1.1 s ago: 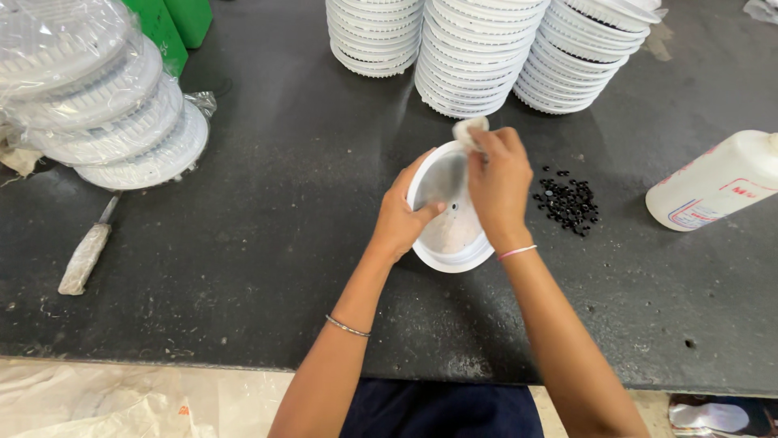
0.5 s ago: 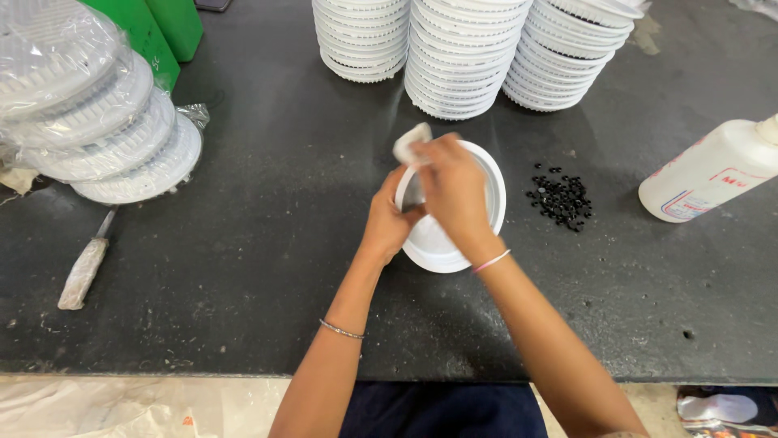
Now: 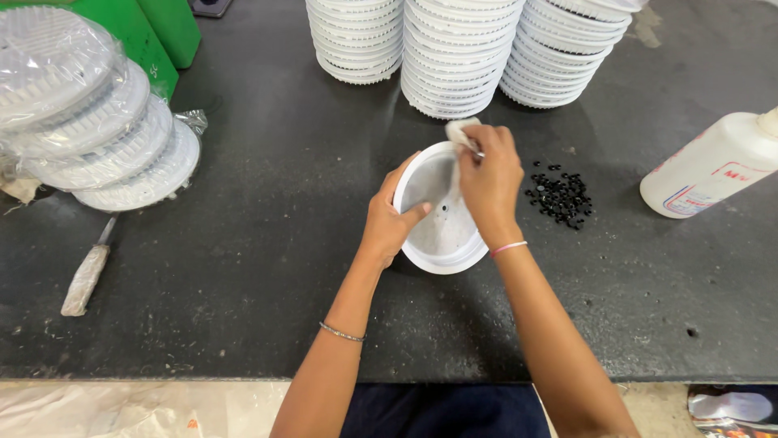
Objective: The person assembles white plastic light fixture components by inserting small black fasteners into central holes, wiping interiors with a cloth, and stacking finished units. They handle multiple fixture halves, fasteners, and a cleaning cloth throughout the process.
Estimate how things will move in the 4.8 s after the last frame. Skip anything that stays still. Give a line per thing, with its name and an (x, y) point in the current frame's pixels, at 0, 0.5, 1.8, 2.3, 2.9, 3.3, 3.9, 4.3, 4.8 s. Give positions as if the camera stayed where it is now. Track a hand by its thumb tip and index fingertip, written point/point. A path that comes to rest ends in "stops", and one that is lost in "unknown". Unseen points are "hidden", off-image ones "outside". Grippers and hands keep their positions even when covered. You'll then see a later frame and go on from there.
small white cloth: (462, 133) (488, 158) (458, 271) (482, 230) (488, 176) (448, 255) (441, 130) (416, 143) (422, 140)
left hand: (429, 211)/(421, 160) (429, 209)/(420, 158) (348, 161)/(412, 153) (427, 199)/(406, 157) (421, 197)/(407, 158) (412, 188)/(399, 156) (439, 197)/(419, 157) (445, 197)/(424, 158) (447, 195)/(427, 156)
right hand: (460, 148)/(462, 133) (483, 152)/(492, 148) (495, 276)/(458, 270) (521, 232)/(489, 225) (506, 186)/(490, 176) (465, 277)/(452, 258) (449, 148)/(450, 133) (431, 153)/(431, 139) (441, 152)/(440, 142)

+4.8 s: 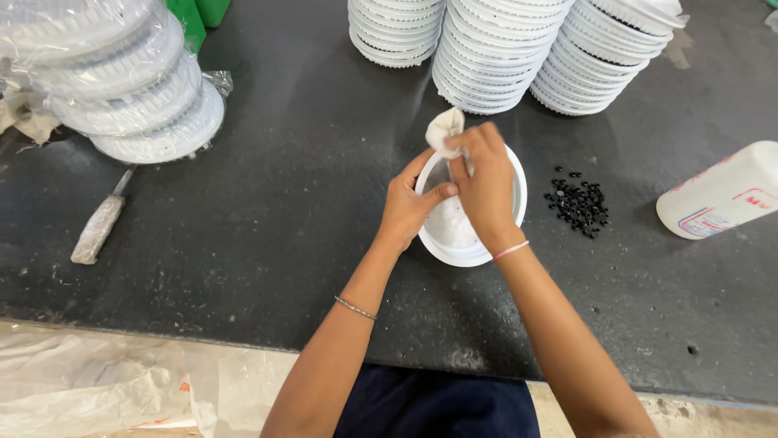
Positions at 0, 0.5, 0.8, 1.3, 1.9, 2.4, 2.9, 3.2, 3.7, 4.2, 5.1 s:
round white plastic fixture housing: (469, 202) (471, 202) (471, 203) (468, 202) (461, 196) (456, 197) (455, 194) (453, 190) (448, 188) (459, 193) (438, 192)
small white cloth: (446, 131) (478, 123) (460, 126) (463, 125) (418, 174) (499, 252) (502, 155) (495, 231) (459, 261) (644, 202) (640, 227)
left hand: (463, 190)/(447, 148) (463, 189)/(449, 150) (461, 187)/(448, 149) (458, 184)/(444, 149) (379, 149)/(432, 146) (439, 178)/(427, 148) (436, 185)/(423, 144) (432, 177)/(419, 141) (415, 168)/(410, 140) (428, 173)/(426, 144) (358, 158)/(382, 138)
right hand: (463, 146)/(464, 135) (475, 146)/(475, 133) (463, 152)/(463, 138) (471, 152)/(474, 138) (437, 187)/(421, 170) (530, 260)/(497, 247) (519, 163)/(500, 154) (507, 243)/(494, 229) (458, 251)/(457, 231) (647, 213)/(651, 205) (543, 189)/(494, 177)

